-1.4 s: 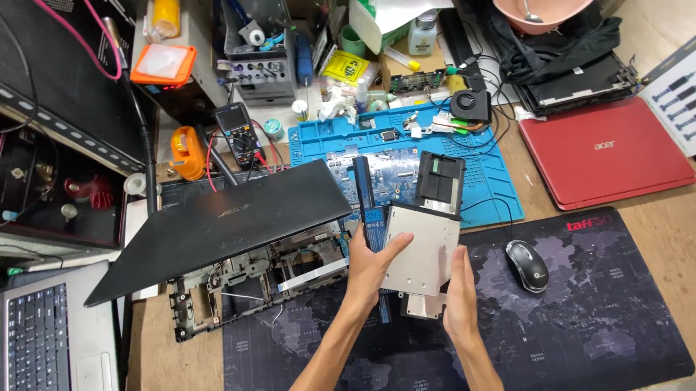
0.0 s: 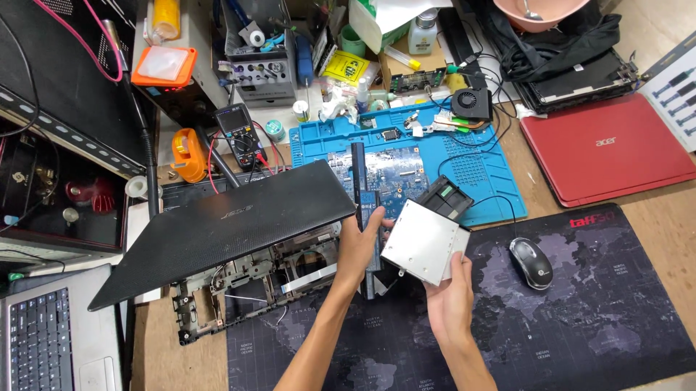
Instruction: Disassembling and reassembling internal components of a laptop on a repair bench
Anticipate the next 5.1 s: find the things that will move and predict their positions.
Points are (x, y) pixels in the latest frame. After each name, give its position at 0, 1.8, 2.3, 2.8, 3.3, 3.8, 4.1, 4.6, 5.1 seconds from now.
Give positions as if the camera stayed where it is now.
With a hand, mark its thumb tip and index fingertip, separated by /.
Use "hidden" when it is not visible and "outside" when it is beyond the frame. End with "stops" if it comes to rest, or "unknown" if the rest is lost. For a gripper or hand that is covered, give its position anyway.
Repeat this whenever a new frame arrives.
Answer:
silver optical drive stacked with black cover panel: (426, 241) (422, 311) (377, 337) outside outside outside outside outside outside
long black laptop battery with blue label: (365, 215) hidden hidden (281, 377) outside outside outside outside outside
left hand: (380, 208)/(361, 191) (414, 305)/(420, 284) (357, 358)/(366, 340) outside outside outside outside outside outside

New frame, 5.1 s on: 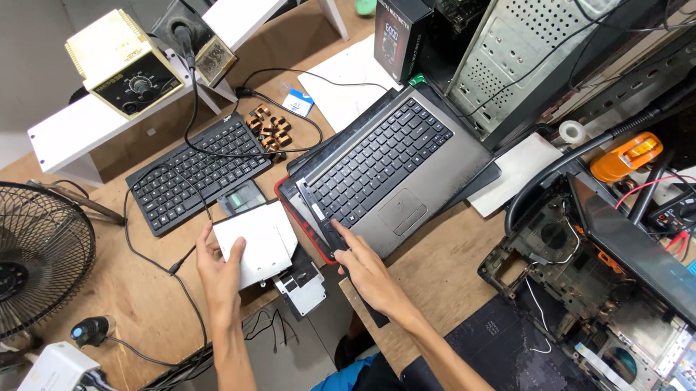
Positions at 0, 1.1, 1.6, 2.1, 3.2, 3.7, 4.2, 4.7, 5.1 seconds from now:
silver optical drive stacked with black cover panel: (262, 245) (259, 233) (263, 227) (302, 247) hidden hidden hidden hidden hidden
long black laptop battery with blue label: (339, 248) (278, 232) (260, 204) (307, 224) hidden hidden hidden hidden hidden
black Acer laptop with stripped chassis: (604, 280) (604, 280) (604, 280) (604, 280) (643, 314) outside outside outside outside
left hand: (241, 239)/(208, 225) (227, 231)/(231, 217) (231, 228)/(236, 214) (392, 220)/(391, 203) (584, 280)/(559, 253) (660, 369)/(636, 332) outside outside outside
right hand: (340, 252)/(332, 219) (277, 259)/(272, 229) (257, 239)/(260, 208) (435, 250)/(431, 245) outside outside outside outside outside

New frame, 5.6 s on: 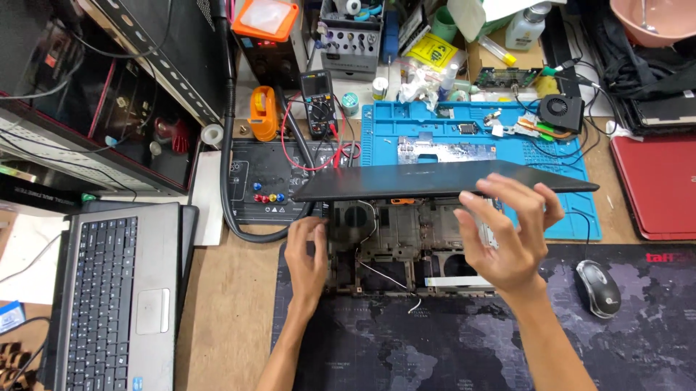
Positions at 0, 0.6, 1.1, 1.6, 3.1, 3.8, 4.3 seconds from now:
thin black tweezers: hidden hidden hidden hidden hidden (364, 39) (599, 112)
left hand: (319, 227)/(328, 222) (324, 184)/(319, 160) (335, 190)/(318, 159) (334, 187)/(316, 157) (337, 192)/(319, 164) stops
right hand: (457, 210)/(461, 200) (396, 153)/(393, 138) (367, 70)/(367, 40) (363, 55)/(365, 31) (369, 65)/(362, 35) (372, 26)/(375, 27) (625, 29)/(603, 60)

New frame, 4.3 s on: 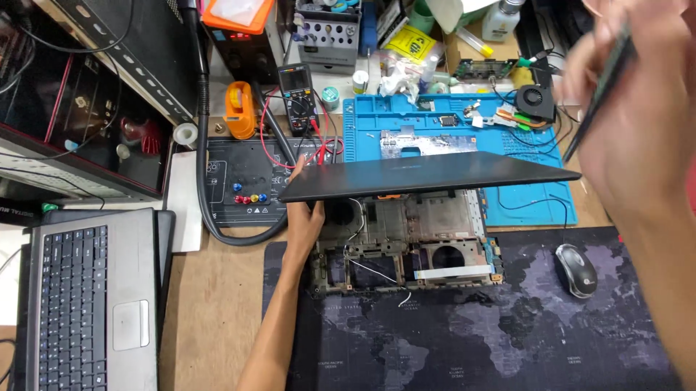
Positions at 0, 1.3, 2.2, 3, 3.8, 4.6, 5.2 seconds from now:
thin black tweezers: (598, 96) (366, 238) (382, 237) (378, 241) (389, 234) (381, 215) (371, 204)
left hand: (321, 187)/(304, 158) (340, 246)/(348, 238) (339, 214)/(347, 210) (344, 234)/(352, 229) (356, 242)/(357, 235) (347, 219)/(351, 222) (331, 235)/(343, 222)
right hand: (628, 10)/(600, 43) (386, 255)/(370, 243) (381, 242)/(378, 235) (383, 245)/(375, 242) (397, 240)/(387, 235) (392, 222)/(384, 212) (379, 207)/(372, 201)

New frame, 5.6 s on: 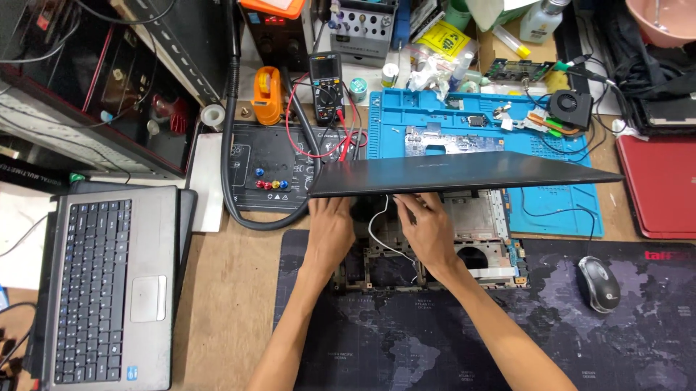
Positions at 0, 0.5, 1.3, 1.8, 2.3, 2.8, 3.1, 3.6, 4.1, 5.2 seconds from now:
thin black tweezers: (397, 199) (397, 202) (397, 207) hidden hidden hidden hidden (402, 205) (460, 232) (449, 253)
left hand: (341, 218)/(352, 189) (349, 204)/(348, 190) (362, 181)/(361, 175) (343, 195)/(345, 185) (339, 202)/(339, 190) (350, 203)/(353, 201) (329, 203)/(336, 186) (331, 206)/(338, 184) (403, 257)/(426, 253) (410, 259)/(419, 250)
right hand: (402, 200)/(397, 196) (392, 198)/(385, 192) (396, 205)/(391, 193) (386, 207)/(384, 199) (376, 202)/(372, 199) (384, 201)/(380, 203) (384, 198)/(381, 199) (409, 216)/(403, 203) (472, 238)/(457, 234) (468, 275)/(449, 252)

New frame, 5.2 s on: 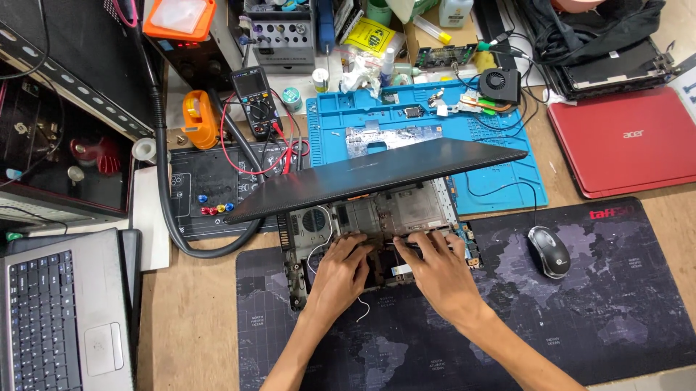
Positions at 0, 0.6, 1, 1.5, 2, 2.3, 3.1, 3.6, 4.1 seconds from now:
thin black tweezers: (400, 244) (401, 253) (400, 257) (411, 237) (409, 225) (400, 222) (407, 197) (397, 216) (437, 187)
left hand: (363, 257)/(371, 247) (362, 256)/(371, 246) (362, 257)/(371, 247) (375, 244)/(373, 239) (371, 227)/(371, 229) (368, 224)/(368, 224) (367, 224)/(368, 218) (378, 208)/(366, 193) (389, 199)/(386, 198)
right hand: (422, 262)/(399, 243) (420, 266)/(405, 249) (415, 265)/(400, 252) (423, 246)/(413, 238) (424, 233)/(413, 224) (405, 228)/(396, 221) (418, 201)/(405, 202) (413, 222)/(398, 218) (444, 196)/(439, 189)

